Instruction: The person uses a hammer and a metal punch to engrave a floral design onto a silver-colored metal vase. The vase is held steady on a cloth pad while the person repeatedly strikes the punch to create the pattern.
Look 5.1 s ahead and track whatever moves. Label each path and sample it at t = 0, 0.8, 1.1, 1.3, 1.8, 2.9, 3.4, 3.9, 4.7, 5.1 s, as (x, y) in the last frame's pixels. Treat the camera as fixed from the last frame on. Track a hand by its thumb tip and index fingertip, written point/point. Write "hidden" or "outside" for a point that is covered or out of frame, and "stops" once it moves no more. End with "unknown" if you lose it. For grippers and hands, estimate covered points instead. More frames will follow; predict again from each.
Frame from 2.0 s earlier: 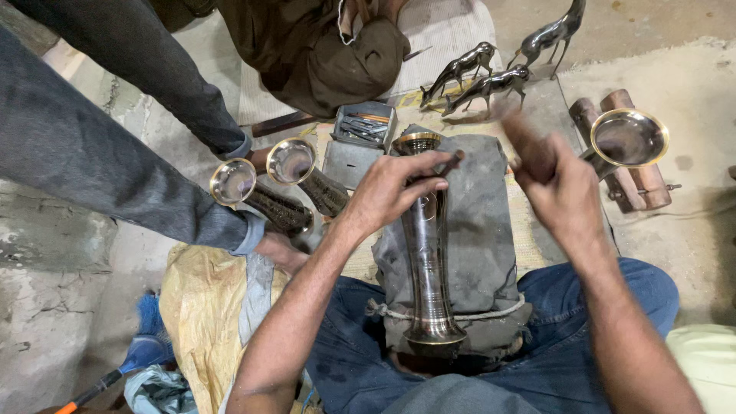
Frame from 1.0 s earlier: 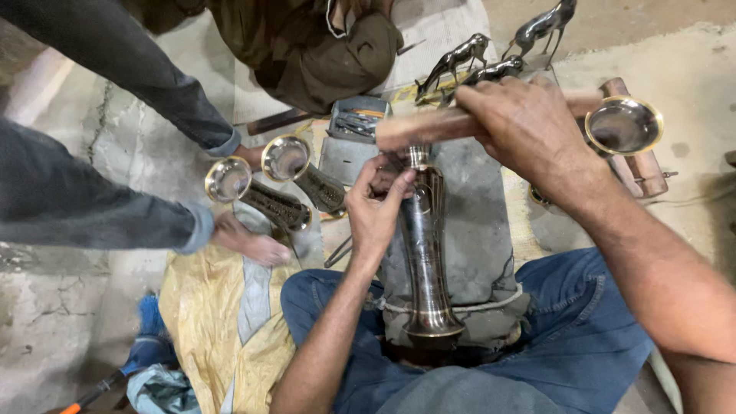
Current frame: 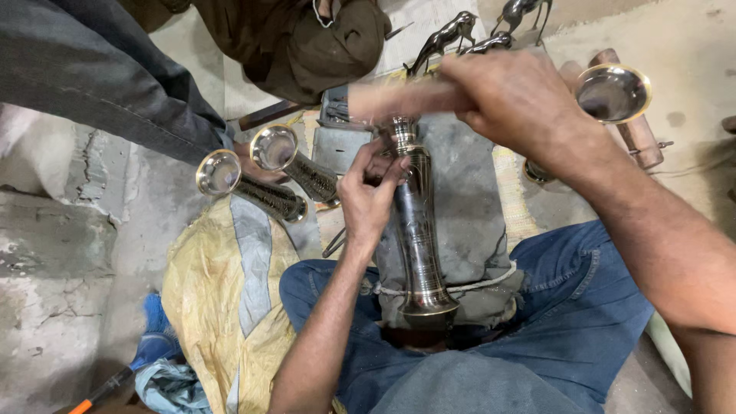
wooden block mallet: (460, 94) (532, 165) (508, 192) (507, 197) (478, 167) (500, 133) (465, 94) (418, 82) (429, 79) (455, 88)
metal engraving punch: (391, 152) (441, 168) (434, 180) (434, 189) (419, 151) (408, 155) (388, 156) (374, 169) (381, 172) (384, 172)
left hand: (404, 162)/(389, 141) (433, 184)/(449, 155) (437, 196)/(460, 177) (433, 200)/(449, 182) (420, 169)/(422, 138) (410, 172)/(415, 142) (396, 167)/(386, 142) (385, 171)/(368, 162) (393, 172)/(374, 171) (396, 174)/(377, 170)
right hand: (465, 109)/(457, 81) (509, 176)/(529, 182) (509, 190)/(517, 180) (505, 186)/(514, 184) (486, 187)/(489, 158) (495, 143)/(515, 134) (450, 99)/(449, 82) (394, 86)/(386, 77) (416, 80)/(407, 68) (444, 96)/(427, 89)

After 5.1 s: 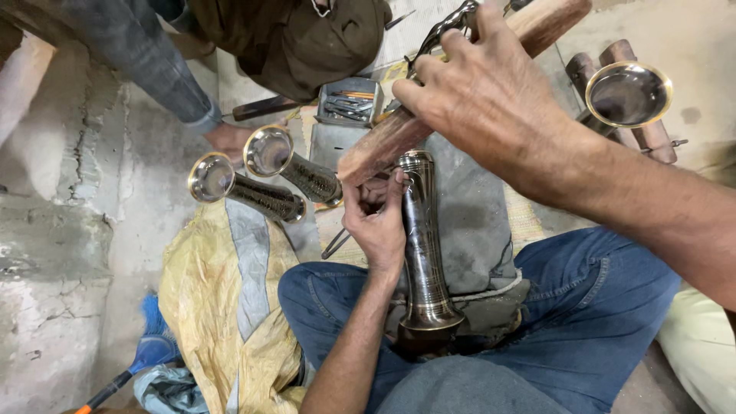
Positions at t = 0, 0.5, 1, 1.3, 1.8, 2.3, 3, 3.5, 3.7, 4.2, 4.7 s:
wooden block mallet: (460, 90) (455, 98) (509, 132) (527, 155) (528, 189) (514, 195) (468, 104) (441, 106) (452, 111) (440, 134) (482, 99)
metal engraving punch: (384, 176) (397, 158) (433, 154) (448, 157) (456, 175) (451, 189) (389, 174) (389, 177) (387, 180) (386, 165) (392, 170)
left hand: (397, 178)/(377, 173) (410, 170)/(392, 154) (440, 170)/(438, 138) (446, 174)/(450, 142) (451, 189)/(465, 162) (441, 197)/(463, 179) (405, 176)/(390, 173) (403, 181)/(388, 182) (397, 181)/(383, 180) (402, 168)/(385, 161) (410, 172)/(391, 170)
right hand: (448, 98)/(430, 91) (460, 115)/(455, 84) (514, 146)/(521, 124) (505, 173)/(519, 153) (510, 178)/(524, 173) (506, 182)/(522, 173) (462, 106)/(441, 92) (429, 114)/(407, 94) (436, 113)/(414, 93) (402, 169)/(418, 91) (469, 90)/(457, 71)

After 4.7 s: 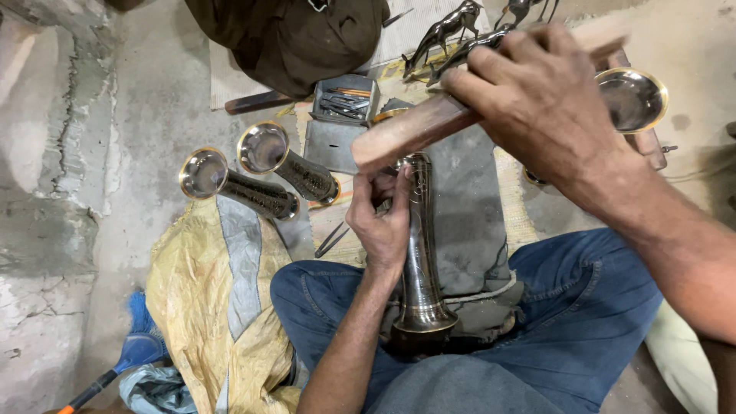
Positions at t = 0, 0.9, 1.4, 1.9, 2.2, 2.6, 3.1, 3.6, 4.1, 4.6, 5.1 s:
wooden block mallet: (483, 101) (510, 106) (507, 106) (499, 174) (561, 139) (517, 154) (482, 97) (500, 115) (444, 139) (440, 133) (484, 133)
metal engraving punch: (389, 170) (405, 156) (425, 144) (442, 149) (451, 157) (445, 151) (401, 152) (385, 190) (357, 184) (395, 198) (393, 205)
left hand: (407, 173)/(388, 170) (417, 164)/(402, 147) (430, 163)/(419, 140) (443, 167)/(450, 133) (439, 178)/(456, 149) (438, 171)/(448, 141) (413, 165)/(399, 140) (404, 185)/(385, 177) (375, 180)/(357, 175) (406, 207)/(385, 182) (409, 212)/(388, 199)
right hand: (469, 92)/(458, 73) (495, 114)/(498, 89) (503, 128)/(517, 109) (488, 189)/(493, 160) (509, 143)/(523, 145) (512, 161)/(524, 148) (485, 120)/(493, 87) (474, 115)/(462, 99) (424, 159)/(433, 107) (404, 164)/(422, 89) (474, 136)/(458, 117)

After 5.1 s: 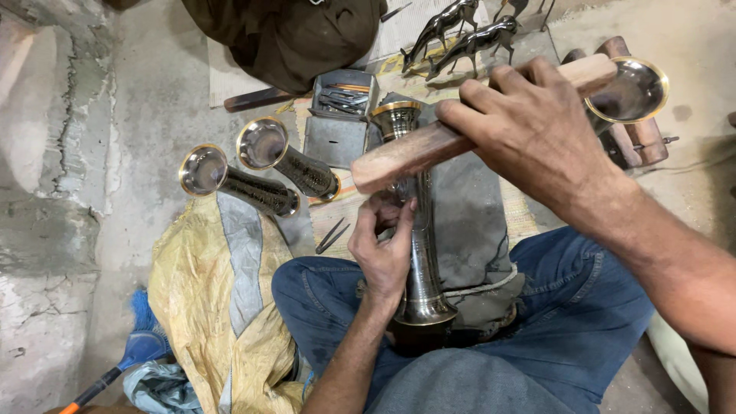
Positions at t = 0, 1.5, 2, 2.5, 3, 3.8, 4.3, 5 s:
wooden block mallet: (483, 124) (530, 190) (511, 182) (470, 145) (416, 132) (435, 99) (451, 105) (469, 119)
metal engraving punch: (393, 199) (453, 192) (444, 188) (394, 202) (370, 200) (379, 195) (387, 193) (394, 182)
left hand: (409, 206)/(388, 194) (451, 210)/(465, 175) (443, 205)/(446, 175) (410, 210)/(390, 207) (381, 199)/(367, 186) (390, 197)/(367, 191) (398, 194)/(379, 188) (407, 193)/(388, 176)
right hand: (473, 128)/(457, 108) (502, 195)/(522, 173) (512, 182)/(524, 181) (458, 159)/(452, 129) (379, 173)/(408, 82) (418, 114)/(397, 96) (433, 125)/(418, 105) (472, 134)/(473, 108)

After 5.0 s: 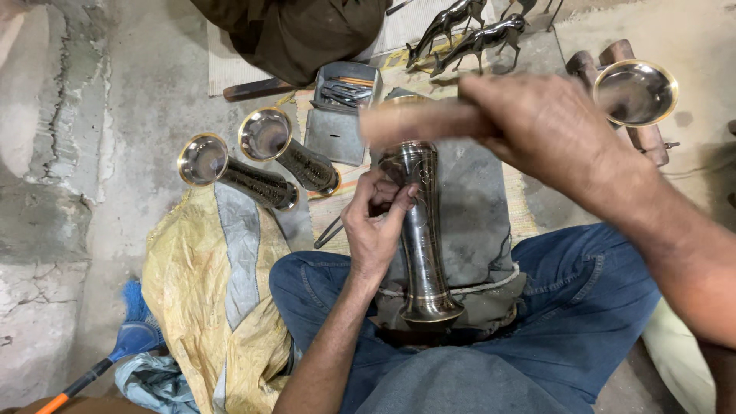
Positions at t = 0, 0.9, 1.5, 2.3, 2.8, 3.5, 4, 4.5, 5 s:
wooden block mallet: (477, 117) (547, 193) (531, 186) (568, 170) (523, 165) (491, 107) (476, 112) (469, 111) (503, 124)
metal engraving punch: (398, 178) (452, 190) (448, 195) (443, 187) (436, 180) (396, 182) (393, 181) (397, 184) (411, 186)
left hand: (410, 190)/(392, 173) (448, 207)/(463, 171) (442, 215)/(458, 180) (436, 208)/(459, 171) (434, 201)/(444, 165) (408, 187)/(392, 159) (402, 190)/(390, 165) (407, 192)/(391, 167) (417, 197)/(405, 171)
right hand: (479, 133)/(482, 106) (521, 185)/(540, 180) (520, 188)/(537, 179) (522, 171)/(541, 174) (519, 172)/(541, 161) (472, 121)/(464, 101) (470, 131)/(462, 97) (469, 126)/(459, 104) (492, 140)/(486, 104)

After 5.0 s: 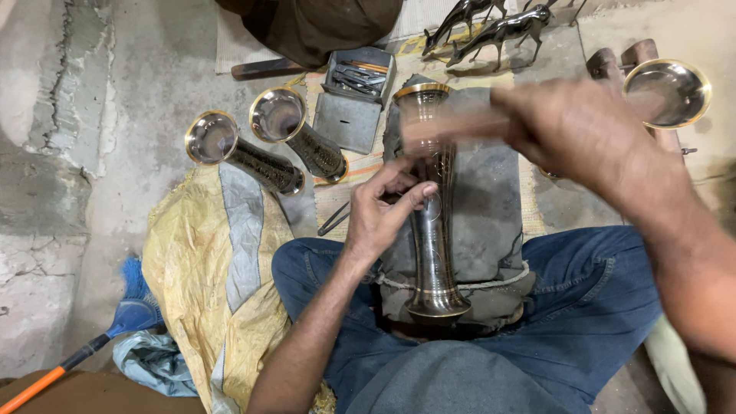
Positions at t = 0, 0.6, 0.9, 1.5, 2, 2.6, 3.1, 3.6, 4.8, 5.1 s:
wooden block mallet: (523, 120) (532, 208) (556, 211) (548, 178) (583, 181) (538, 164) (493, 114) (429, 97) (443, 109) (476, 98)
metal engraving punch: (422, 178) (456, 205) (457, 217) (441, 178) (453, 199) (440, 192) (408, 183) (392, 187) (393, 196) (400, 196)
left hand: (428, 190)/(417, 163) (448, 221)/(469, 193) (444, 227)/(468, 204) (433, 198)/(438, 164) (441, 215)/(462, 189) (429, 211)/(438, 179) (413, 187)/(401, 160) (401, 190)/(389, 177) (408, 196)/(387, 196) (413, 197)/(390, 188)
right hand: (511, 136)/(508, 97) (539, 189)/(551, 186) (536, 183)/(553, 186) (536, 178)/(547, 159) (539, 168)/(564, 163) (526, 157)/(538, 150) (467, 113)/(467, 99) (425, 105)/(419, 94) (437, 124)/(409, 106) (457, 124)/(429, 107)

